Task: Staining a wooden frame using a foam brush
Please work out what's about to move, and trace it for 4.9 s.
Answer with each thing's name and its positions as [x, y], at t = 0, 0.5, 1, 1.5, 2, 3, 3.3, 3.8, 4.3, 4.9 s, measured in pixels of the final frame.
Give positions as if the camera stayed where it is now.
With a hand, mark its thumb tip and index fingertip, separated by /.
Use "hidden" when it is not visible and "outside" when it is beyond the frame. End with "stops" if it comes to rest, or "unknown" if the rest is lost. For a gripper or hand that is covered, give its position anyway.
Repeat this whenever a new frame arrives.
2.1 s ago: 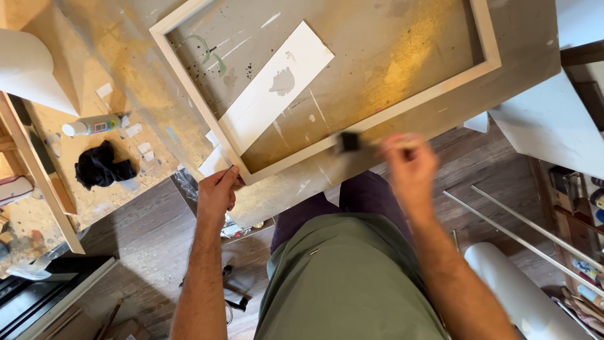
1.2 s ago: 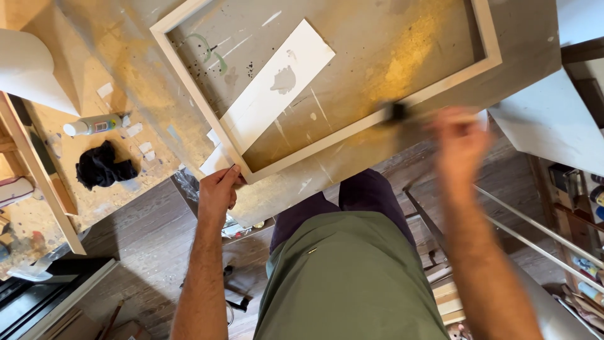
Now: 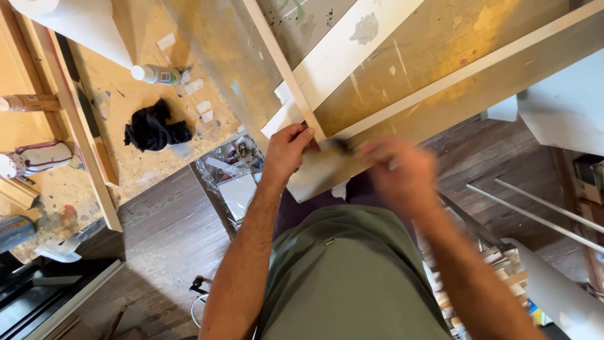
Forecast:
rectangular wooden frame: [406, 38] [411, 34] outside outside [445, 0] [405, 23] stops
black foam brush with wooden handle: [361, 154] [348, 186] [437, 109] [419, 169] outside [419, 107] [384, 119] [378, 119] [359, 70] [425, 82]
small paint bottle with white flip cap: [157, 75] [157, 75] [157, 75] [157, 75] [157, 75] [157, 75] [157, 75] [167, 69] [311, 133] [359, 154]
left hand: [311, 129]/[313, 136] [315, 133]/[318, 139] [298, 111]/[299, 130] [289, 117]/[294, 127] [296, 128]/[286, 142] [240, 176]/[254, 188] [198, 174]/[207, 171] [184, 80]/[159, 66] [316, 137]/[308, 115] [367, 171]/[365, 137]
right hand: [376, 149]/[373, 148] [379, 186]/[367, 190] [490, 113]/[492, 112] [469, 181]/[441, 187] outside [444, 101]/[452, 102] [403, 113]/[410, 113] [391, 128]/[386, 133] [333, 131]/[353, 114] [411, 118]/[419, 113]

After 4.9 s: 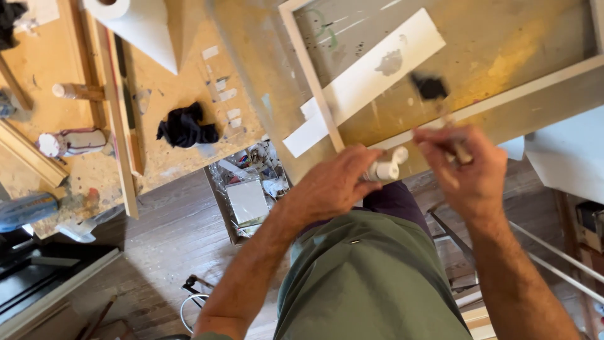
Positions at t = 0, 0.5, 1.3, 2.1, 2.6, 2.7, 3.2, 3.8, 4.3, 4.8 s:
black foam brush with wooden handle: [444, 113] [537, 117] [532, 130] [421, 45] [412, 51] [412, 49] outside outside outside outside
small paint bottle with white flip cap: [376, 170] [384, 62] [391, 54] [254, 89] [266, 98] stops
left hand: [381, 186]/[382, 155] [370, 52]/[371, 54] [367, 47]/[374, 44] [269, 93]/[255, 79] [261, 124]/[249, 117] [266, 140]/[260, 135] [316, 153]/[321, 150] [325, 146]/[323, 148] stops
right hand: [427, 143]/[435, 140] [522, 140]/[515, 129] [521, 152]/[510, 144] [419, 41]/[426, 36] [414, 46]/[417, 41] [416, 44]/[420, 39] outside outside outside outside

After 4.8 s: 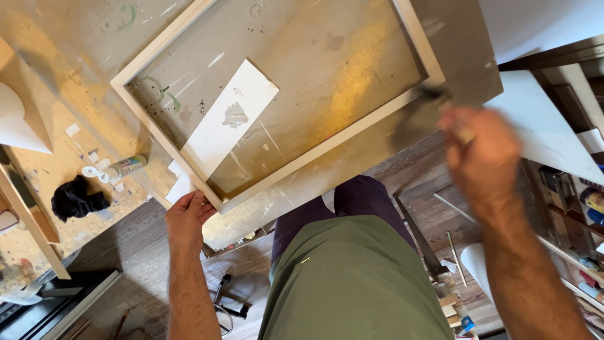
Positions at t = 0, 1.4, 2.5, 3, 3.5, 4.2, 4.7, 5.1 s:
rectangular wooden frame: [278, 80] [276, 83] [254, 115] [229, 116] [262, 103] [239, 128] [239, 129] [247, 128]
black foam brush with wooden handle: [447, 111] [359, 147] hidden hidden [394, 101] [219, 109] [253, 138] [290, 188]
left hand: [200, 191]/[204, 190] [199, 188]/[201, 186] [173, 174]/[186, 167] [205, 202]/[204, 189] [323, 164]/[325, 154] [199, 203]/[203, 195] [207, 185]/[216, 175] [217, 179]/[223, 170]
right hand: [438, 120]/[444, 115] [356, 153]/[359, 158] unknown

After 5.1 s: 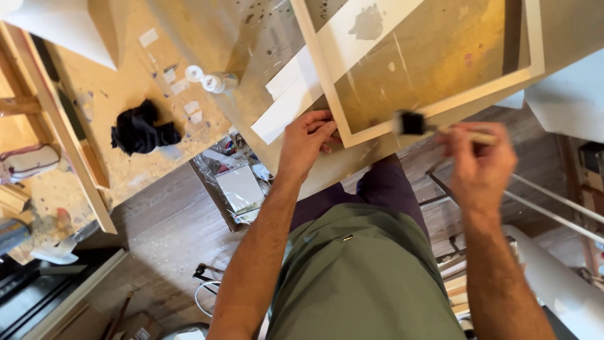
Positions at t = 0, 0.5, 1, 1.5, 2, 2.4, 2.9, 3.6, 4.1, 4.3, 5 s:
rectangular wooden frame: [420, 47] [424, 45] [423, 43] [426, 44] [425, 50] [421, 44] [422, 21] [421, 3] [420, 4] [421, 4] [417, 8]
black foam brush with wooden handle: [442, 129] [421, 147] [469, 128] [417, 153] [409, 156] [520, 110] [531, 104] [485, 126] [531, 105] [564, 94] [541, 101]
left hand: [335, 124]/[336, 116] [336, 125]/[331, 115] [336, 124]/[331, 116] [336, 124]/[331, 115] [335, 123]/[330, 115] [337, 123]/[332, 116] [334, 127]/[328, 119] stops
right hand: [459, 128]/[461, 130] [431, 150]/[426, 150] [492, 132]/[497, 141] [431, 149]/[430, 160] [427, 153]/[424, 158] [544, 109]/[547, 119] [552, 105]/[550, 104] [489, 133]/[494, 132] [527, 117]/[530, 121] [547, 108]/[550, 111] [537, 111]/[542, 120]

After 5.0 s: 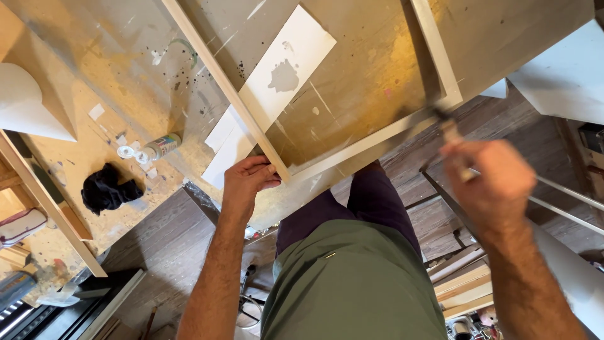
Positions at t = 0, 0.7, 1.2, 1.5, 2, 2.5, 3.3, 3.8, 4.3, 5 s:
rectangular wooden frame: [316, 64] [317, 72] [312, 72] [318, 76] [322, 84] [320, 88] [317, 94] [317, 90] [317, 97] [346, 70]
black foam brush with wooden handle: [451, 137] [433, 3] [529, 126] [398, 161] [398, 155] [346, 179] [417, 153] [448, 143] [391, 177] [427, 172]
left hand: [274, 167]/[271, 159] [271, 170]/[268, 162] [273, 169]/[270, 160] [274, 168]/[270, 159] [274, 165]/[271, 156] [275, 164]/[273, 154] [274, 165]/[274, 156] [274, 165]/[274, 157] [277, 173]/[280, 166] [192, 39]/[213, 47]
right hand: [450, 145]/[453, 156] outside [546, 131]/[551, 127] [405, 184]/[401, 175] [402, 151]/[405, 154] [358, 163]/[357, 166] [422, 148]/[420, 160] [456, 136]/[455, 145] [416, 186]/[416, 187] [461, 183]/[451, 188]

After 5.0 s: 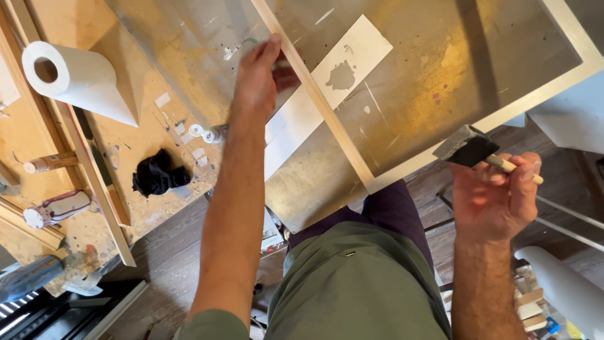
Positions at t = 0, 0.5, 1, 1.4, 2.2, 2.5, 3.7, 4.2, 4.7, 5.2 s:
rectangular wooden frame: [420, 61] [412, 37] [380, 80] [380, 80] [380, 80] [380, 80] [380, 80] [380, 80] [380, 80] [394, 72]
black foam brush with wooden handle: [489, 158] [511, 76] [526, 24] [471, 95] [462, 177] [465, 180] [454, 130] [365, 58] [411, 82] [371, 160]
small paint bottle with white flip cap: [215, 135] [215, 135] [215, 135] [215, 135] hidden hidden [327, 80] [209, 131] [213, 139] [213, 139]
left hand: [277, 35]/[288, 45] [383, 128]/[375, 127] [376, 168]/[377, 162] [236, 138]/[209, 132] [299, 73]/[306, 85] [302, 73]/[309, 85] [320, 99]/[309, 74] [228, 129]/[203, 115] [230, 149]/[202, 139] [285, 169]/[289, 161]

